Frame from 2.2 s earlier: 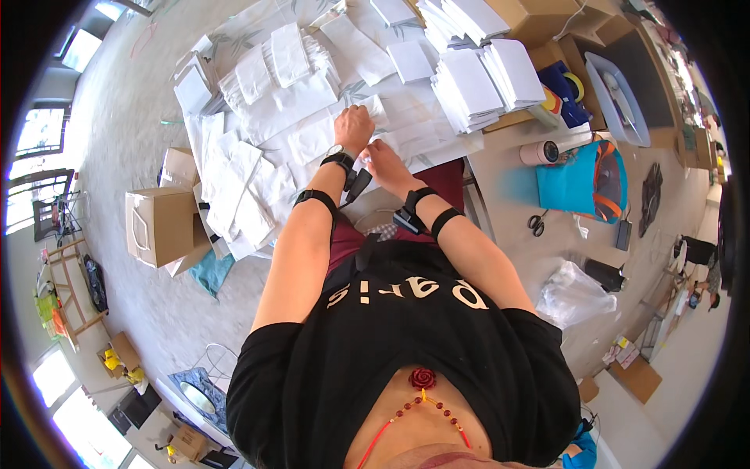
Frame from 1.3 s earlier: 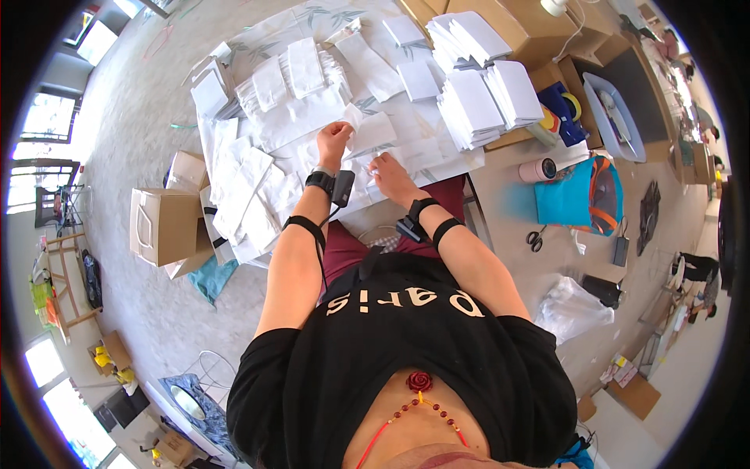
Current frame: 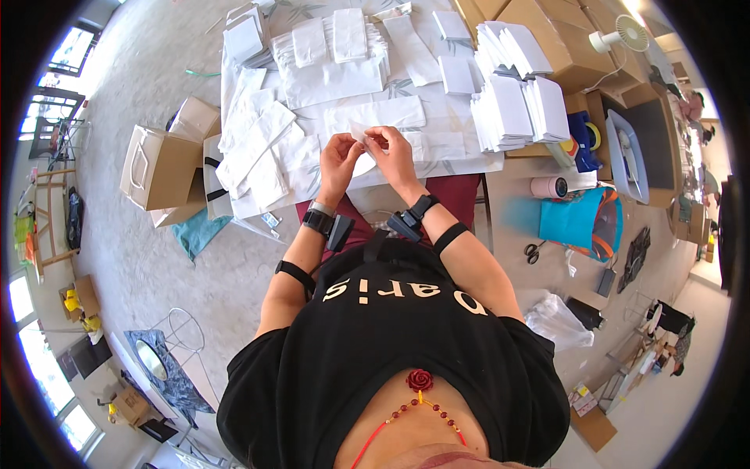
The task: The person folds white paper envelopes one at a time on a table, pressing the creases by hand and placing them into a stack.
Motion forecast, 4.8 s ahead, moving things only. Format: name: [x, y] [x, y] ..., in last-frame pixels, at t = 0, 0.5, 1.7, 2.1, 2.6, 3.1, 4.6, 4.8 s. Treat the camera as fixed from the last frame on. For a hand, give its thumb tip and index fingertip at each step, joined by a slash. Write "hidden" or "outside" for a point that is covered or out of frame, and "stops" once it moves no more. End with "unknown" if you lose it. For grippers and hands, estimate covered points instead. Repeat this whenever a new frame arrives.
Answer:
left hand: [360, 144]/[357, 138] [356, 144]/[357, 137] [362, 143]/[358, 136] [354, 141]/[353, 136] [357, 142]/[353, 137] [371, 142]/[363, 136] [333, 159]/[318, 157] [330, 148]/[315, 146]
right hand: [368, 139]/[369, 133] [367, 140]/[367, 134] [369, 142]/[370, 137] [380, 138]/[381, 137] [383, 137]/[380, 137] [372, 144]/[372, 139] [415, 155]/[415, 159] [416, 155]/[416, 163]

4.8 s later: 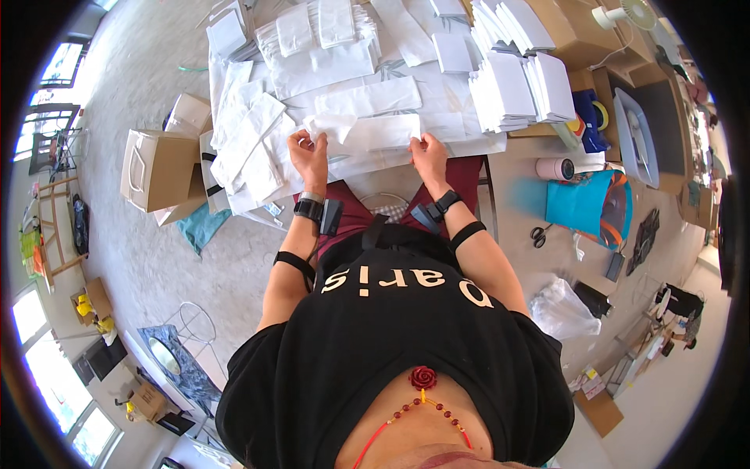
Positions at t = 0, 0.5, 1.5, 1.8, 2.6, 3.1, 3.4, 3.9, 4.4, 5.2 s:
white paper envelope: [363, 132] [362, 133] [353, 134] [359, 134] [360, 134] [358, 134] [358, 134] [335, 135] stops
white paper envelope: [444, 125] [444, 125] [444, 125] [444, 125] [437, 127] [439, 123] [425, 116] [408, 122] stops
left hand: [323, 136]/[307, 136] [322, 137]/[306, 137] [389, 137]/[395, 125] [396, 136]/[402, 124] [412, 137]/[411, 119] [414, 140]/[413, 119] [414, 139]/[415, 121] [377, 122]/[378, 129] [373, 131]/[370, 137] [370, 131]/[368, 138]
right hand: [412, 138]/[413, 146] [410, 137]/[413, 146] [411, 138]/[415, 146] [424, 135]/[430, 139] [456, 130]/[460, 131] [455, 126]/[464, 119] [426, 126]/[434, 113] [384, 144]/[387, 129] [421, 129]/[421, 123] [413, 136]/[412, 118]

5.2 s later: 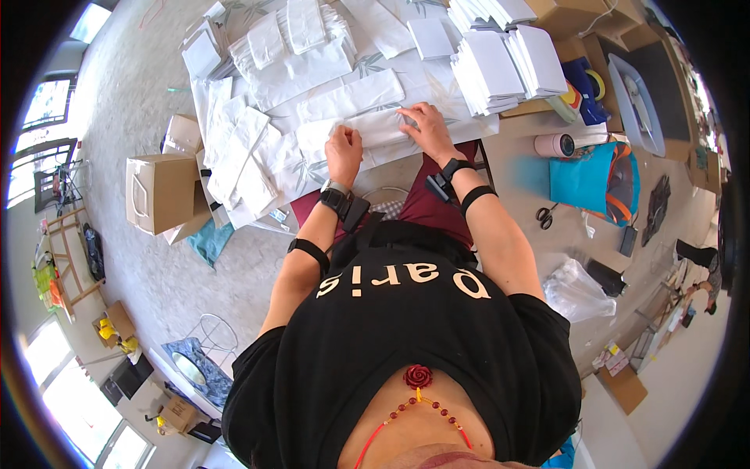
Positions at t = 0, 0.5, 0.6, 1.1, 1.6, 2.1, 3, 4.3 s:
white paper envelope: [316, 138] [328, 134] [322, 135] [325, 136] [327, 137] [323, 131] [386, 118] [362, 131]
white paper envelope: [379, 127] [363, 133] [333, 147] [333, 147] [333, 147] [333, 147] hidden hidden
left hand: [356, 130]/[356, 138] [329, 133]/[318, 133] [305, 138]/[294, 140] [306, 148]/[305, 150] [318, 145]/[312, 138] [315, 127]/[316, 119] [341, 151]/[331, 139] [339, 152]/[333, 141]
right hand: [402, 129]/[399, 111] [402, 136]/[399, 109] [398, 132]/[398, 107] [369, 142]/[364, 129] [355, 136]/[353, 124] [322, 139]/[319, 113] [434, 96]/[431, 102] [370, 132]/[366, 123]

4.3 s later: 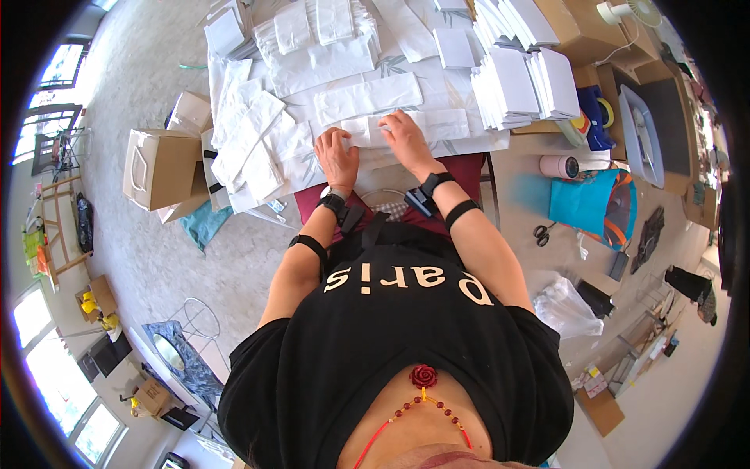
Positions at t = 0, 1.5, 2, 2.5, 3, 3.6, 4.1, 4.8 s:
white paper envelope: [377, 130] [376, 126] [402, 129] [398, 128] [398, 129] [431, 125] stops
white paper envelope: [368, 95] [368, 95] [368, 95] [368, 95] [368, 95] [364, 98] [365, 95] [316, 89]
left hand: [351, 147]/[347, 136] [370, 128]/[363, 126] [387, 127]/[383, 122] [383, 145]/[366, 118] [395, 160]/[380, 123] [400, 101]/[400, 96] [397, 94]/[393, 92] [296, 91]/[298, 89]
right hand: [384, 132]/[382, 123] [376, 143]/[370, 118] [411, 120]/[416, 116] [412, 124]/[415, 113] [411, 125]/[408, 114] [394, 132]/[391, 130] [394, 135]/[391, 131] [382, 121]/[382, 116]

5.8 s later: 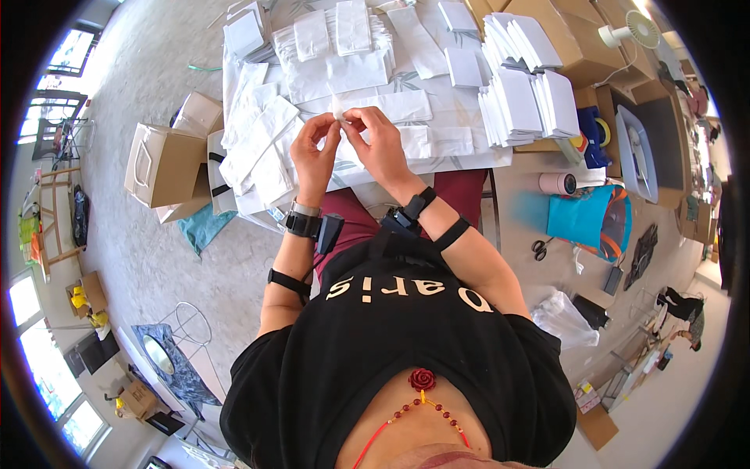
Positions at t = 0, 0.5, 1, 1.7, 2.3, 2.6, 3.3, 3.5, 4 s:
white paper envelope: [339, 127] [364, 131] [371, 140] [360, 138] [367, 139] stops
left hand: [336, 125]/[334, 119] [358, 123]/[357, 115] [359, 131]/[357, 126] [342, 127]/[340, 124] [360, 132]/[357, 127] [352, 131]/[351, 127] [356, 131]/[351, 119] stops
right hand: [347, 125]/[349, 115] [373, 120]/[373, 114] [389, 127]/[387, 125] [387, 130]/[388, 125] [375, 123]/[377, 118] [386, 120]/[388, 116] stops

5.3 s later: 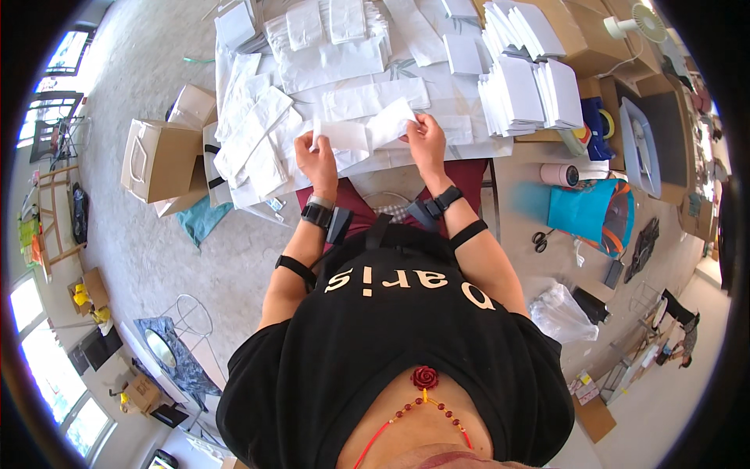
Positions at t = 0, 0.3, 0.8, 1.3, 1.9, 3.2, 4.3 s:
left hand: [325, 136]/[319, 134] [337, 150]/[325, 152] [328, 141]/[321, 136] [340, 153]/[323, 142] [335, 144]/[327, 140] [333, 137]/[323, 131] [301, 130]/[300, 119]
right hand: [406, 122]/[407, 118] [421, 129]/[423, 129] [422, 135]/[426, 134] [422, 136]/[426, 133] [420, 135]/[424, 133] [420, 139]/[430, 129] [393, 144]/[387, 133]

